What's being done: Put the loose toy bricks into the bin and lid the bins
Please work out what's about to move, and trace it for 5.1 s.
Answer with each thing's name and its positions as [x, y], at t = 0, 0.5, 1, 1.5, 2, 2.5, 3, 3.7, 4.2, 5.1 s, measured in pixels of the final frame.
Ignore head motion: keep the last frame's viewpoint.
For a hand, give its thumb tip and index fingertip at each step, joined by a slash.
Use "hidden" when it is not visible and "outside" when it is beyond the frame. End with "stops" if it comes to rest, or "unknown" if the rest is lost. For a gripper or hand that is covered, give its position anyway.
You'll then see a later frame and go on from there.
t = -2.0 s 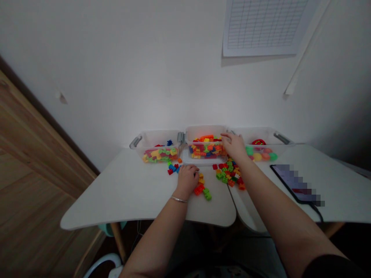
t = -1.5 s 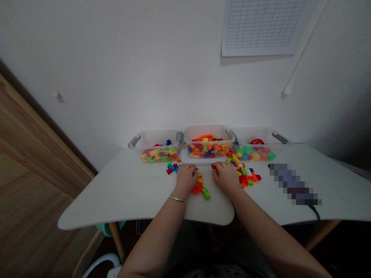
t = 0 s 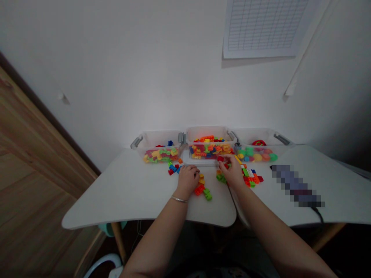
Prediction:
red brick: [220, 158] [227, 133] hidden hidden hidden hidden hidden hidden hidden hidden
small yellow brick: [202, 177] [202, 177] [202, 177] [202, 177] [201, 175] [211, 167] [213, 134] hidden hidden hidden
left hand: [197, 173]/[200, 173] [197, 173]/[200, 173] [198, 173]/[200, 174] [195, 173]/[198, 171] [195, 173]/[198, 172] [196, 173]/[198, 172] [196, 173]/[199, 172] [195, 173]/[198, 172] [191, 170]/[196, 165] [191, 171]/[190, 166]
right hand: [220, 161]/[221, 158] [226, 134]/[227, 132] [227, 135]/[227, 132] [204, 177]/[199, 174] [209, 177]/[202, 172] [211, 169]/[210, 165] [213, 136]/[215, 133] [210, 137]/[209, 133] [205, 178]/[196, 176] [208, 175]/[207, 173]

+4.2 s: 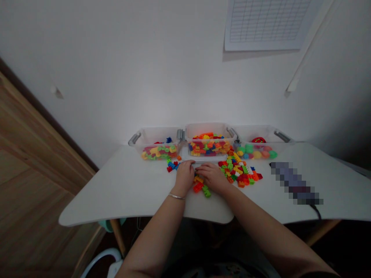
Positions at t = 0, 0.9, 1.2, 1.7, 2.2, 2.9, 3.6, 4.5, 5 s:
small lime green brick: hidden [207, 171] [206, 170] [223, 138] [222, 129] hidden hidden hidden hidden
long yellow brick: [199, 179] [199, 179] [199, 179] [199, 179] [199, 179] [199, 179] [203, 173] [205, 174] [210, 158]
right hand: [204, 175]/[194, 174] [207, 173]/[206, 170] [206, 172]/[204, 168] [223, 140]/[225, 138] [222, 130]/[225, 128] [207, 164]/[203, 164] [208, 175]/[204, 175] [209, 174]/[208, 173] [214, 160]/[215, 160]

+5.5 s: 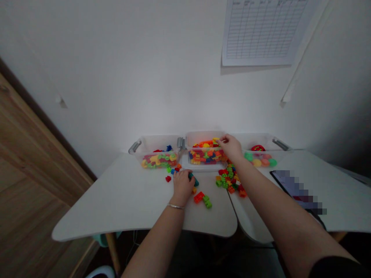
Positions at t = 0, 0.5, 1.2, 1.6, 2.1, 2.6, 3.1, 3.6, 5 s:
long teal brick: [194, 180] [195, 180] [200, 180] [202, 178] [202, 177] [211, 157] [205, 145] stops
red-orange brick: [199, 198] [199, 198] [199, 198] [199, 198] [199, 198] [199, 198] [199, 198] [199, 198] [206, 182]
stepped lime green brick piece: [208, 202] [208, 202] [208, 202] [208, 202] [208, 202] [208, 202] [208, 202] [208, 202] [213, 187]
left hand: [192, 177]/[192, 172] [191, 178]/[192, 173] [191, 176]/[193, 173] [192, 178]/[195, 174] [200, 180]/[201, 173] [191, 176]/[193, 170] stops
right hand: [218, 140]/[219, 142] [219, 141]/[218, 138] [205, 185]/[201, 180] [205, 183]/[203, 179] [208, 179]/[207, 176] [215, 162]/[216, 159] [210, 143]/[212, 145] [212, 148]/[208, 145] [208, 184]/[205, 180]

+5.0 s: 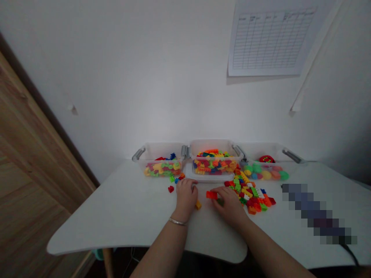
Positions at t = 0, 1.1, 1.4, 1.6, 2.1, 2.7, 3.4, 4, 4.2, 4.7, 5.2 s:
red-orange brick: [212, 195] [221, 152] hidden hidden hidden hidden hidden hidden hidden hidden hidden
golden yellow brick: [198, 205] [198, 205] [198, 205] [198, 205] [197, 201] [198, 203] [206, 200] [212, 198] [213, 197] [216, 196] [216, 197]
left hand: [193, 187]/[197, 183] [194, 189]/[199, 187] [194, 189]/[199, 186] [192, 187]/[198, 184] [189, 185]/[195, 182] [194, 182]/[200, 183] [192, 184]/[196, 181] [194, 189]/[192, 181] [197, 190]/[196, 183] [189, 183]/[187, 175] [189, 183]/[185, 176]
right hand: [214, 198]/[211, 193] [224, 152]/[224, 155] [225, 156]/[224, 150] [214, 180]/[209, 177] [200, 210]/[195, 197] [204, 205]/[199, 201] [206, 204]/[203, 202] [211, 200]/[209, 195] [213, 199]/[209, 193] stops

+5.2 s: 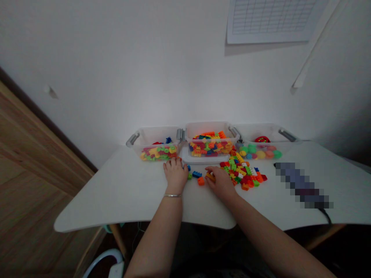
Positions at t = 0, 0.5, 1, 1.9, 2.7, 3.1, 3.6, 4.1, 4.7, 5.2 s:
golden yellow brick: [210, 177] [208, 174] [209, 176] [223, 133] hidden hidden hidden hidden hidden hidden
long blue brick: [197, 175] [197, 175] [202, 174] [208, 177] [208, 177] [207, 175] [207, 176] [212, 170] [226, 130] hidden
small blue brick: [188, 168] [189, 169] [191, 170] [196, 172] [195, 174] [196, 173] hidden hidden hidden hidden
left hand: [184, 165]/[180, 159] [187, 168]/[183, 161] [198, 174]/[195, 168] [192, 170]/[192, 163] [199, 175]/[197, 166] [201, 176]/[199, 167] [206, 180]/[204, 168] [203, 176]/[204, 169] stops
right hand: [207, 177]/[205, 171] [206, 177]/[207, 177] [208, 177]/[208, 178] [226, 139]/[226, 138] [222, 132]/[219, 128] [210, 177]/[206, 170] [211, 178]/[211, 177] [216, 173]/[217, 173] [228, 135]/[231, 137] [218, 134]/[216, 136]

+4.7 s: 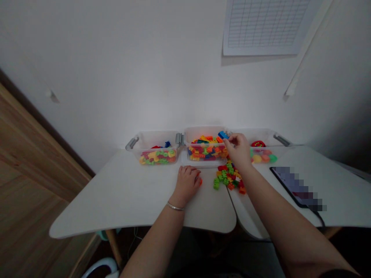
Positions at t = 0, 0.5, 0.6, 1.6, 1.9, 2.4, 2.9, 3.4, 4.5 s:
square orange brick: [200, 181] [201, 182] [201, 181] [202, 182] [204, 183] [218, 166] [221, 140] hidden hidden
left hand: [199, 177]/[201, 173] [200, 177]/[200, 173] [200, 177]/[200, 172] [192, 173]/[195, 169] [194, 175]/[197, 171] stops
right hand: [225, 140]/[228, 142] [216, 138]/[214, 140] [215, 140]/[213, 141] [203, 185]/[198, 179] [205, 183]/[201, 182] [215, 167]/[215, 161] [219, 140]/[223, 140] [213, 140]/[212, 139] [219, 176]/[220, 166]

